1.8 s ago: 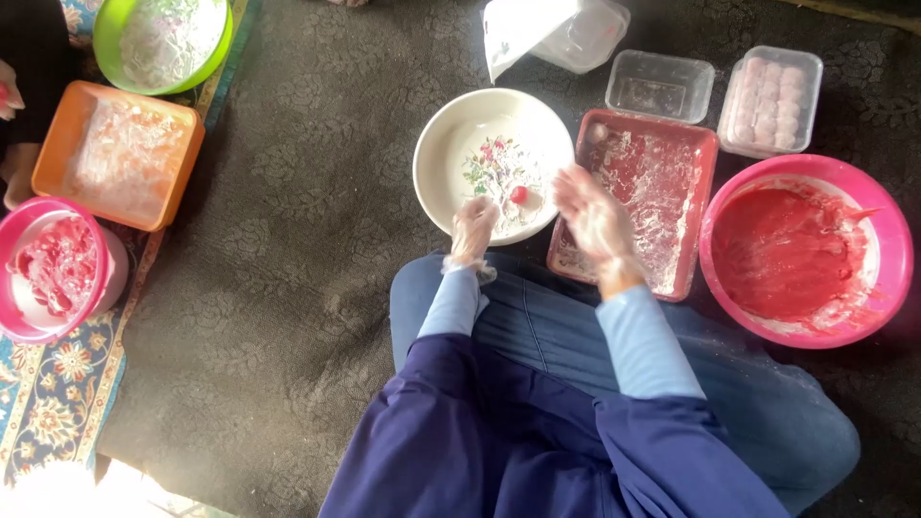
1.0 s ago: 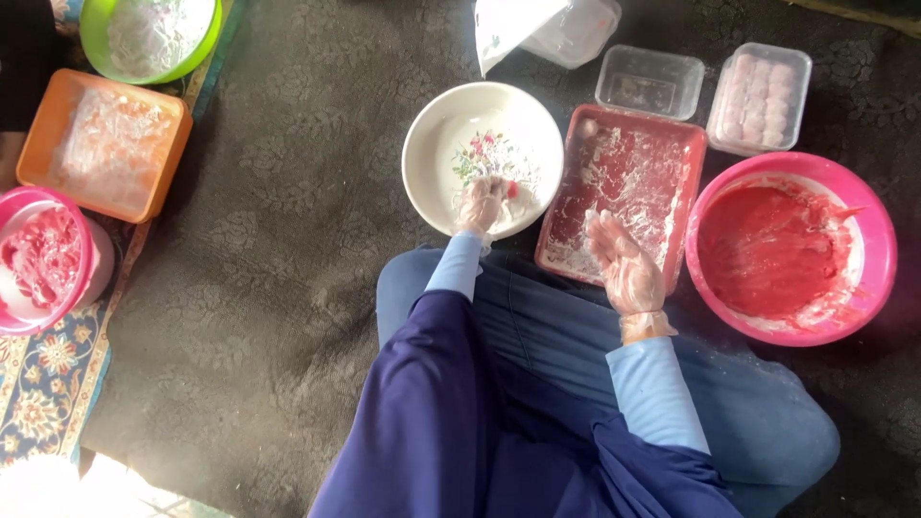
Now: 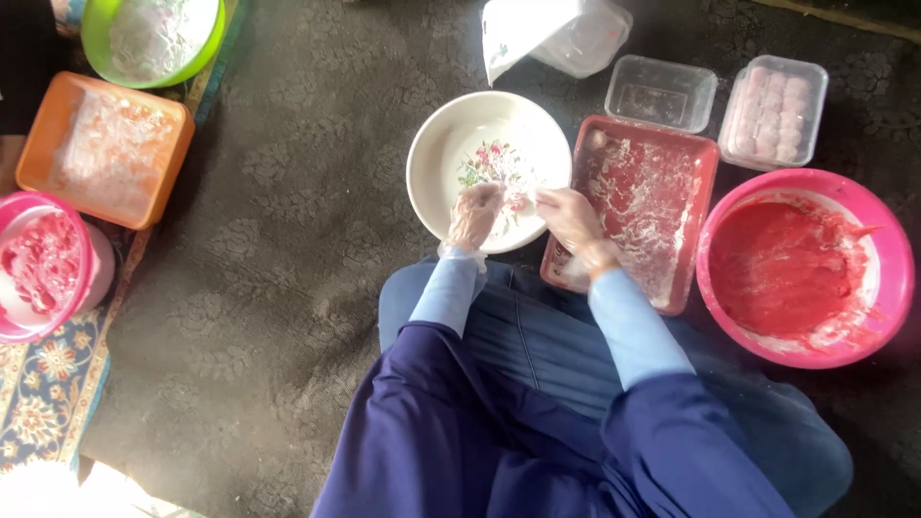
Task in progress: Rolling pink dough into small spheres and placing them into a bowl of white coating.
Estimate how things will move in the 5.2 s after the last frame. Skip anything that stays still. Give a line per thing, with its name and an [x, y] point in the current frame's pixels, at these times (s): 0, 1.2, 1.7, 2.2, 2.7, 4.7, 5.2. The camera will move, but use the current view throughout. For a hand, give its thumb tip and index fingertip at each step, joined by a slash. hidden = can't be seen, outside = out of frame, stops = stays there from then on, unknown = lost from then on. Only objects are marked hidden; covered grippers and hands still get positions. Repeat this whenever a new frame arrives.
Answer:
left hand: [502, 196]/[499, 190] [490, 177]/[482, 180] [489, 179]/[480, 179] [492, 179]/[484, 179] stops
right hand: [537, 210]/[533, 196] [509, 228]/[498, 220] [530, 198]/[530, 206] [508, 224]/[512, 221] [523, 201]/[537, 208] [515, 213]/[513, 213] [524, 223]/[512, 216]

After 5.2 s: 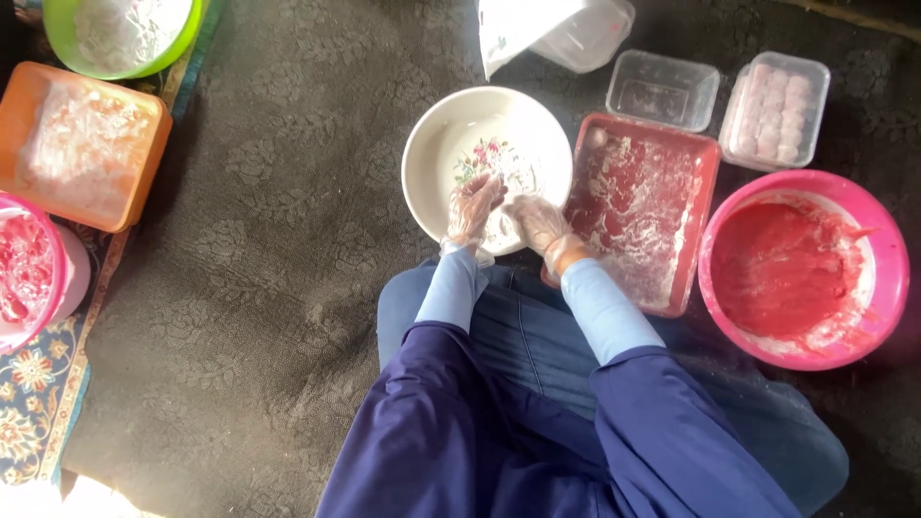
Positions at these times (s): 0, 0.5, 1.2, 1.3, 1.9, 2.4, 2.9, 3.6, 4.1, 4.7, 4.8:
left hand: [500, 177]/[491, 175] [498, 177]/[490, 174] [501, 176]/[494, 173] [500, 177]/[493, 173] [503, 174]/[496, 170] [504, 173]/[497, 168] [507, 172]/[497, 168] [501, 176]/[495, 171] [580, 224]/[591, 206] [704, 301]/[706, 294] [677, 305]/[687, 301]
right hand: [521, 219]/[509, 211] [516, 210]/[525, 206] [512, 213]/[512, 212] [511, 212]/[513, 213] [600, 151]/[607, 146] [594, 144]/[600, 140] [596, 138]/[596, 154] [752, 231]/[746, 215] [871, 323]/[865, 305] [831, 341]/[833, 323] [823, 339]/[825, 323]

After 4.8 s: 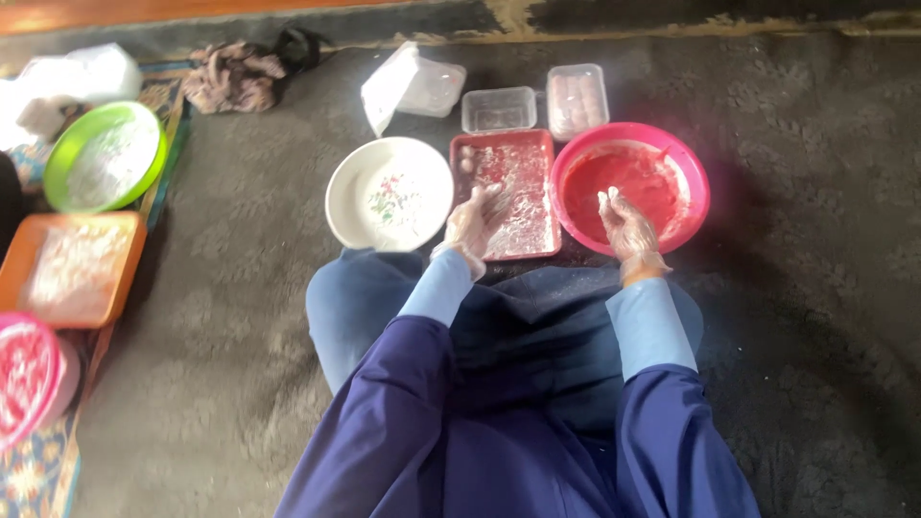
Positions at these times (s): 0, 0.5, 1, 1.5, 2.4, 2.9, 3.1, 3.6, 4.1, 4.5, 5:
stretchy piece of pink dough: hidden hidden hidden hidden hidden hidden hidden hidden hidden [581, 202] [504, 197]
left hand: [483, 188]/[496, 190] [460, 204]/[480, 210] [461, 194]/[479, 201] [461, 197]/[478, 203] [461, 196]/[477, 201] [459, 194]/[476, 199] [459, 194]/[476, 199] [458, 196]/[475, 199] [459, 196]/[475, 201] [459, 195]/[475, 201] [479, 198]/[490, 204]
right hand: [615, 201]/[617, 194] [573, 221]/[577, 186] [564, 201]/[563, 199] [563, 203]/[564, 198] [569, 195]/[561, 195] [567, 207]/[566, 196] [570, 207]/[570, 201] [574, 197]/[577, 195] [575, 198]/[574, 195] [581, 189]/[588, 188] [514, 201]/[510, 187]

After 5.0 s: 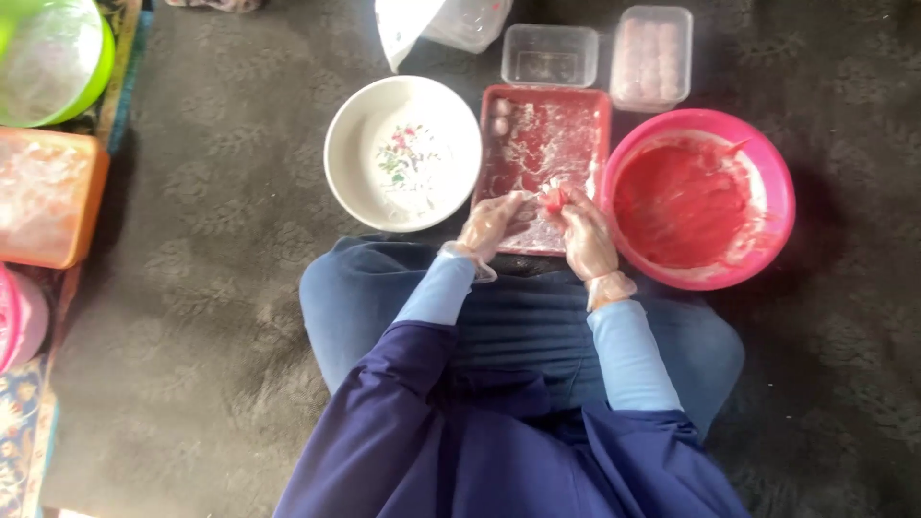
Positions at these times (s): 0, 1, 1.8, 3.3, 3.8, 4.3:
stretchy piece of pink dough: [553, 201] [533, 221] [537, 215] stops
left hand: [518, 193]/[529, 198] [537, 229]/[533, 216] [530, 219]/[529, 210] [530, 211]/[524, 209] [525, 207]/[520, 207] [535, 208]/[532, 203]
right hand: [564, 210]/[562, 189] [535, 229]/[535, 221] [550, 215]/[549, 208] [547, 221]/[554, 210] [553, 216]/[562, 208] [545, 220]/[545, 201]

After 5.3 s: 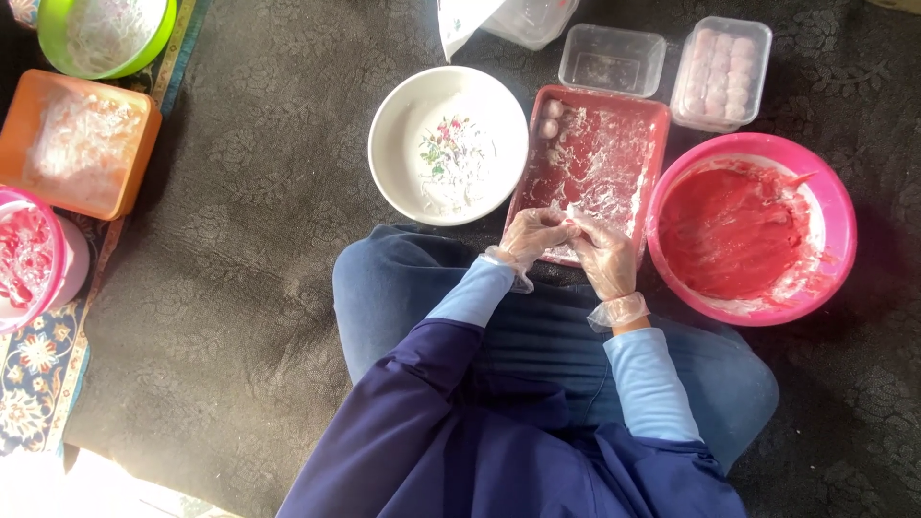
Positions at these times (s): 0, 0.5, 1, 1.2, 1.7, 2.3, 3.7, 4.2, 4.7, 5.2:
left hand: [574, 226]/[572, 220] [571, 218]/[562, 216] [564, 216]/[558, 214] [577, 226]/[569, 218] [571, 229]/[572, 221] [572, 227]/[569, 221] [573, 215]/[570, 209] [577, 226]/[579, 223] [565, 216]/[564, 215] [563, 211]/[557, 209]
right hand: [562, 238]/[567, 220] [582, 226]/[590, 217] [595, 226]/[601, 217] [585, 231]/[588, 213] [560, 244]/[581, 203] [572, 236]/[578, 228] [570, 241]/[576, 199] [558, 238]/[565, 221] [584, 230]/[592, 220] [593, 228]/[601, 217]

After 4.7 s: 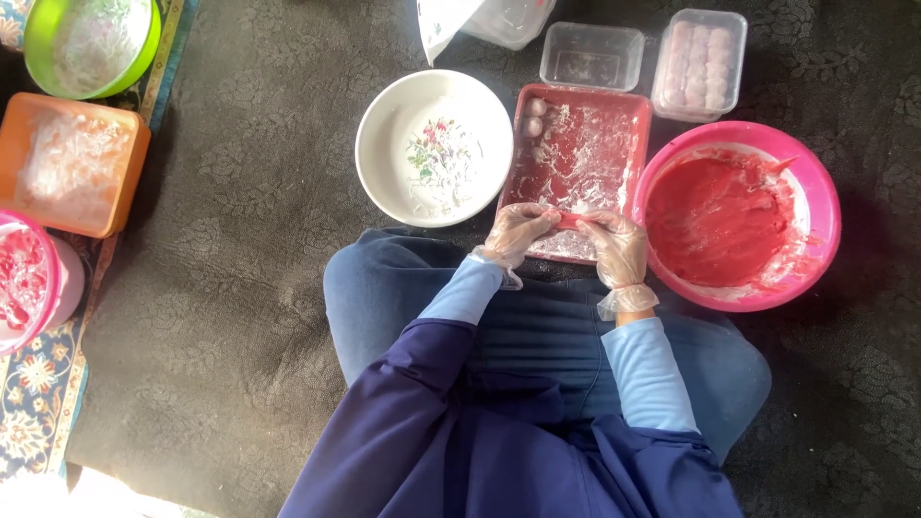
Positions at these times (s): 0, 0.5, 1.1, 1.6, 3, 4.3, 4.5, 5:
stretchy piece of pink dough: [568, 220] [571, 218] [562, 226] [564, 220] [550, 206] [574, 210] [574, 210] [552, 206]
right hand: [573, 226]/[582, 216] [582, 224]/[590, 213] [552, 234]/[563, 210] [562, 233]/[566, 223] [560, 231]/[568, 190] [591, 215]/[601, 203] [586, 215]/[594, 204] [559, 221]/[577, 189]

